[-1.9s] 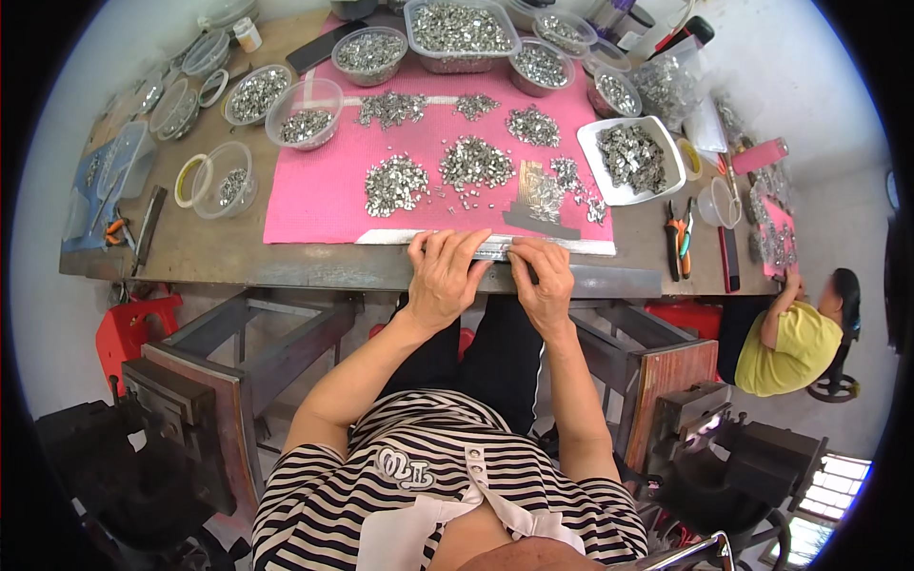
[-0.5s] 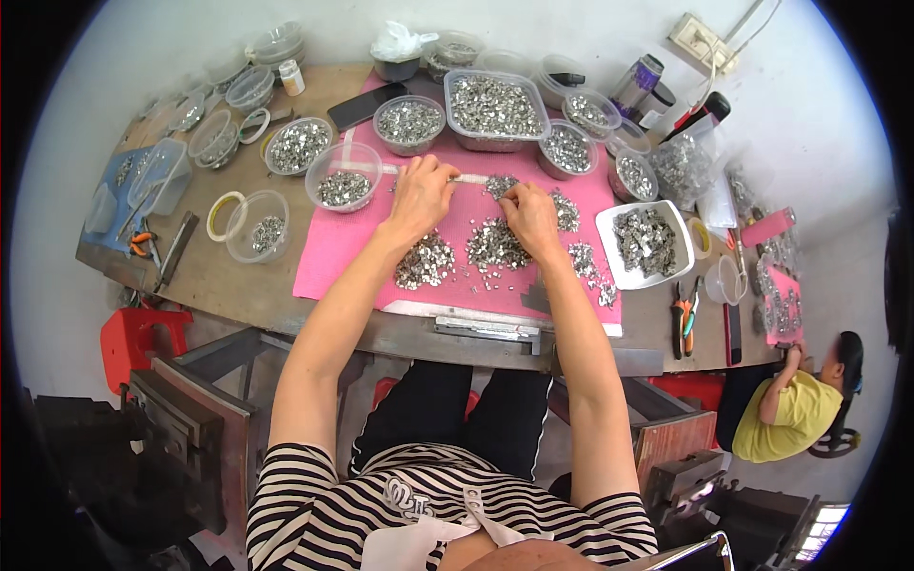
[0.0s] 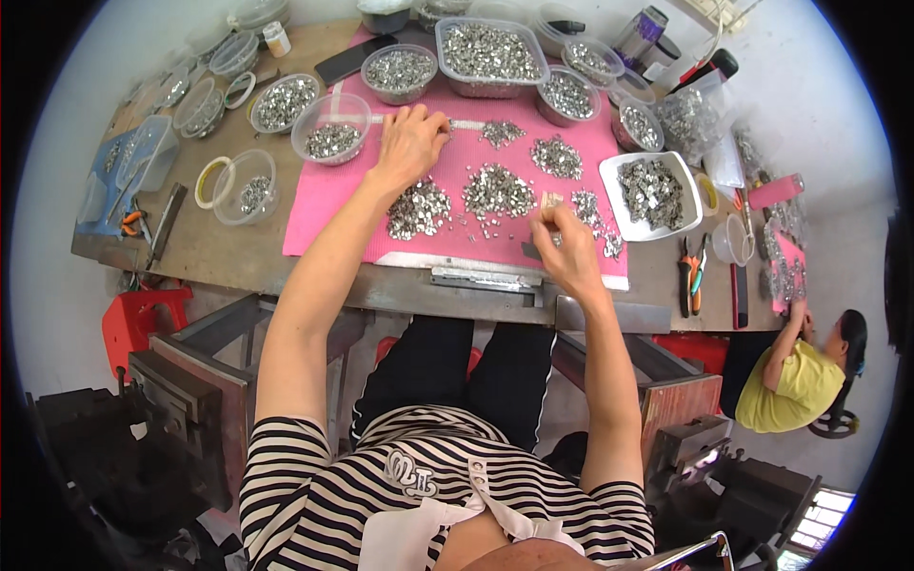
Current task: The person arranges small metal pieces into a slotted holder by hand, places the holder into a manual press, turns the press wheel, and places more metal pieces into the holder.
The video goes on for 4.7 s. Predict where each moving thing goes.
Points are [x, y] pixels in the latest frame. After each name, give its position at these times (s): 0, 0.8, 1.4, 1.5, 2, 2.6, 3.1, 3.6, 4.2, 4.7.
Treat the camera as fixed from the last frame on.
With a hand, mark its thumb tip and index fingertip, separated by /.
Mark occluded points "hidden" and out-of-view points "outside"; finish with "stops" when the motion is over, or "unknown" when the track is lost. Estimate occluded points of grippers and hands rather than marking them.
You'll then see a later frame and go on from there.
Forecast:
left hand: [444, 137]/[442, 128] [437, 135]/[439, 128] [420, 235]/[425, 229] [422, 239]/[427, 233] [429, 242]/[429, 237] [451, 257]/[450, 252] [474, 278]/[474, 272] [477, 283]/[477, 276] [461, 214]/[462, 208] [459, 211]/[457, 203]
right hand: [534, 224]/[538, 221] [525, 279]/[526, 279] [522, 281]/[526, 279] [521, 283]/[525, 279] [474, 233]/[474, 226] [495, 278]/[498, 272] [493, 281]/[495, 275] [495, 280]/[498, 274] [493, 258]/[492, 253] [468, 222]/[475, 217]

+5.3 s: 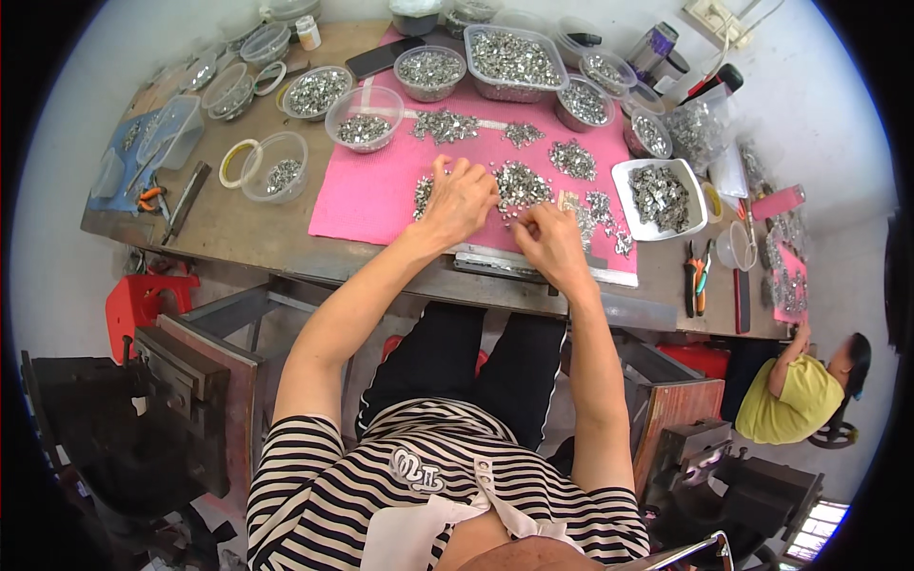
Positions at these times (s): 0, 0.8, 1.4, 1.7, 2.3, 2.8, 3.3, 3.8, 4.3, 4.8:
left hand: [491, 197]/[488, 192] [491, 239]/[491, 236] [503, 267]/[503, 260] [506, 269]/[505, 261] [474, 184]/[480, 163] [458, 136]/[458, 132] [453, 124]/[452, 120] [489, 232]/[496, 228] [479, 225]/[483, 218] [480, 231]/[479, 226]
right hand: [517, 228]/[526, 228] [533, 245]/[535, 240] [522, 271]/[527, 265] [522, 274]/[527, 267] [545, 226]/[544, 220] [477, 143]/[482, 139] [477, 141]/[484, 137] [527, 212]/[530, 207] [544, 249]/[550, 245] [540, 260]/[542, 255]

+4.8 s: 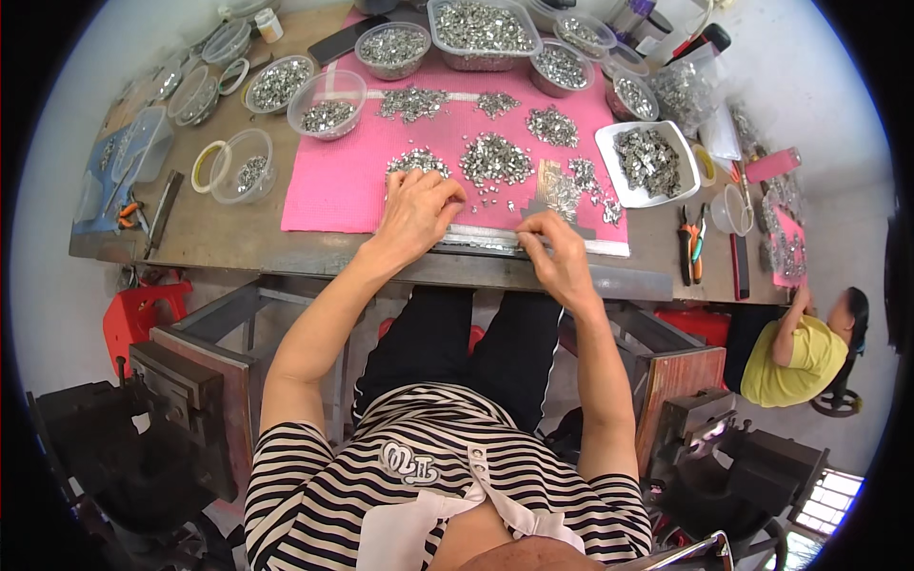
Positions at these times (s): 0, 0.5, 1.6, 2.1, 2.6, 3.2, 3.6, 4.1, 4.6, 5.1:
slotted metal holder: [483, 247] [479, 247] [508, 250] stops
left hand: [458, 209]/[457, 204] [454, 204]/[455, 200] [503, 245]/[504, 239] [504, 250]/[507, 243] [494, 259]/[507, 225] stops
right hand: [523, 235]/[525, 230] [510, 244]/[514, 243] [509, 208]/[519, 208] [514, 209]/[519, 206] [522, 248]/[527, 243] [520, 256]/[521, 247] [557, 225]/[557, 218] stops

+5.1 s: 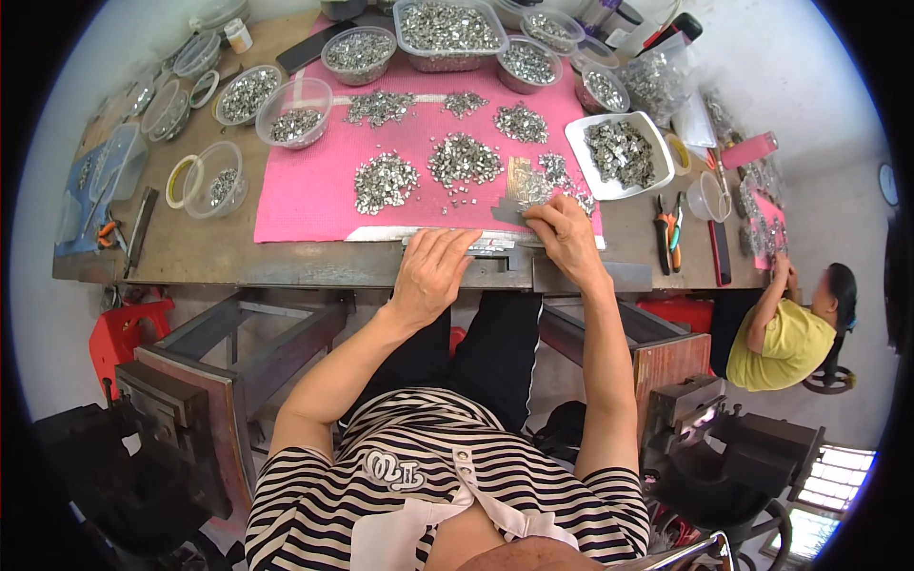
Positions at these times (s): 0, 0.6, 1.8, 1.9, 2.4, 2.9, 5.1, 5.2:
slotted metal holder: [477, 248] hidden [474, 247] [474, 248] [475, 246] [464, 253] [693, 410] [691, 408]
black press wheel: hidden hidden hidden hidden hidden [710, 565] [725, 550] [726, 550]
right hand: [534, 219]/[532, 212] [536, 220]/[540, 216] [501, 243]/[502, 242] [502, 243]/[502, 242] [498, 250]/[501, 239] [511, 283]/[521, 246] outside outside

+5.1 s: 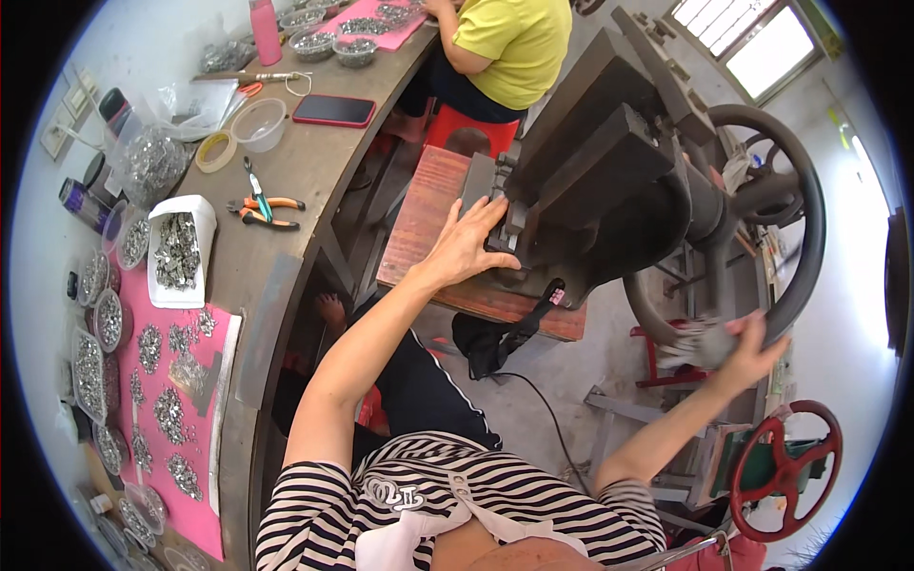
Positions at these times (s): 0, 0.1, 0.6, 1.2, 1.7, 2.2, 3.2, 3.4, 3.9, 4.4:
slotted metal holder: [503, 207] [499, 208] [469, 219] [470, 222] [459, 227] [316, 332] [230, 442] [228, 442] [223, 448] [217, 479]
black press wheel: [725, 228] [727, 225] [734, 238] [735, 249] [719, 224] stops
left hand: [511, 268]/[498, 201] [517, 267]/[505, 200] [482, 254]/[472, 199] [459, 201]/[467, 179] [441, 237]/[439, 224] [304, 361]/[290, 350] [249, 449]/[231, 449] [246, 449]/[227, 446] [244, 440]/[224, 435] [241, 527]/[231, 517]
right hand: [753, 301]/[763, 301] [746, 314]/[760, 314] [728, 303]/[754, 307] [802, 206]/[824, 194] [793, 453]/[751, 445] [785, 417]/[691, 480] [253, 402]/[234, 399] [251, 387]/[238, 389] [255, 410]/[225, 396] [249, 412]/[224, 395]

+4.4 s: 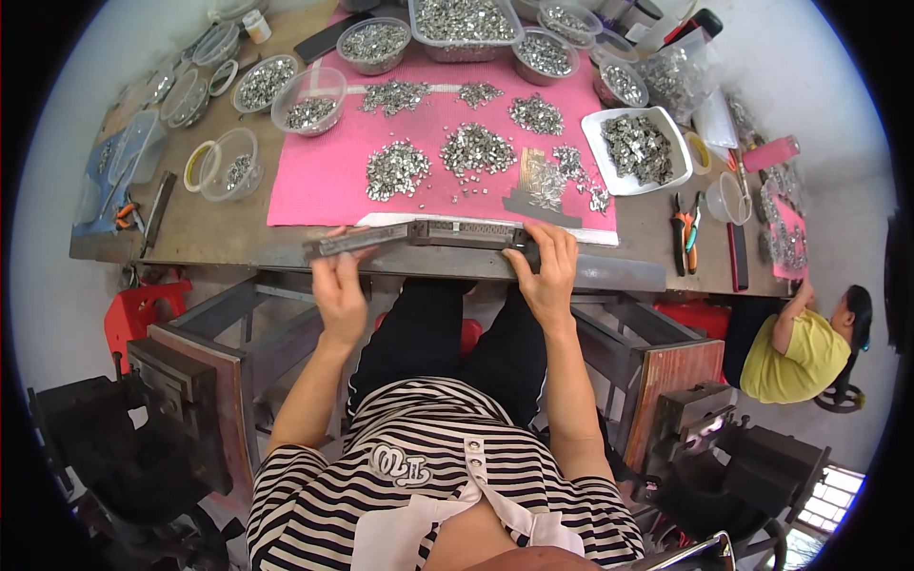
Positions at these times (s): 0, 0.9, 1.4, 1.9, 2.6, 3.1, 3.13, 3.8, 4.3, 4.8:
left hand: [351, 251]/[357, 233] [456, 250]/[447, 213] [515, 215]/[528, 188] [557, 220]/[571, 204] [569, 201]/[568, 194] [566, 201]/[566, 196] [565, 201]/[565, 196] [495, 236]/[496, 227] [490, 229]/[496, 220] [491, 239]/[500, 232]
right hand: [508, 250]/[530, 223] [562, 203]/[563, 193] [593, 208]/[592, 200] [592, 220]/[592, 214] [593, 221]/[595, 216] [581, 218]/[589, 220] [581, 217]/[588, 219] [526, 237]/[533, 232] [523, 233]/[522, 226] [526, 232]/[525, 226]

